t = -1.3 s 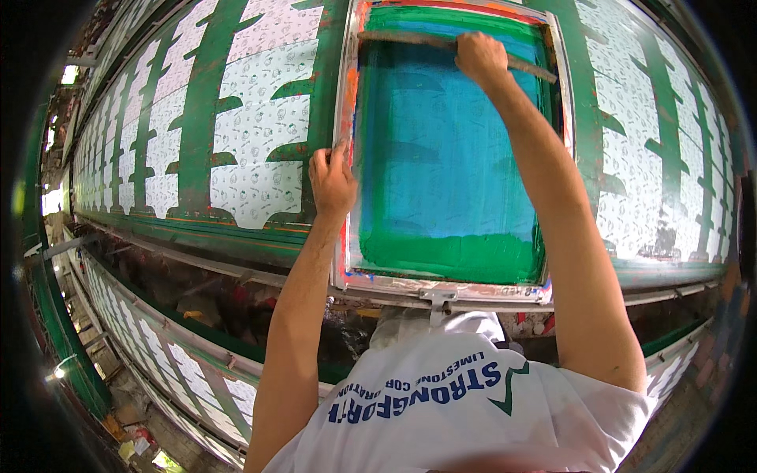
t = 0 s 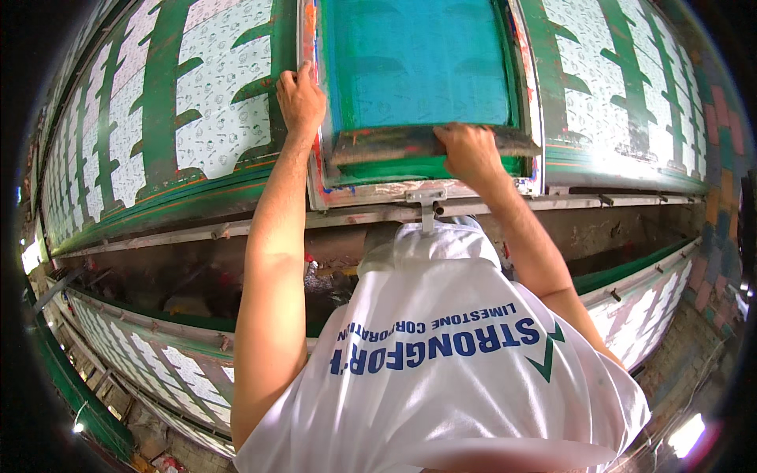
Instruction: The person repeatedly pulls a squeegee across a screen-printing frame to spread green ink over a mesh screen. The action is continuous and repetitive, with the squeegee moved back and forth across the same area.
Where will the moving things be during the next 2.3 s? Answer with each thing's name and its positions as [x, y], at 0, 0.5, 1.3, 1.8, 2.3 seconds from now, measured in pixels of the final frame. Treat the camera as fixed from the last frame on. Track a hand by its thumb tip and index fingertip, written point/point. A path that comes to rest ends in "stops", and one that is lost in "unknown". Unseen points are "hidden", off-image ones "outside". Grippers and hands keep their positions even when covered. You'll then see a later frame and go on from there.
paint-stained squeegee: [433, 143] [434, 165] [433, 188] [436, 189] [574, 180]
screen-printing frame with blue mesh: [420, 69] [420, 69] [405, 62] [415, 56] [537, 72]
left hand: [310, 82]/[308, 64] [315, 76]/[308, 62] [299, 85]/[291, 70] [296, 84]/[287, 66] [460, 64]/[453, 43]
right hand: [450, 147]/[444, 135] [449, 168]/[445, 161] [519, 138]/[535, 117] [536, 140]/[550, 110] [622, 145]/[627, 125]

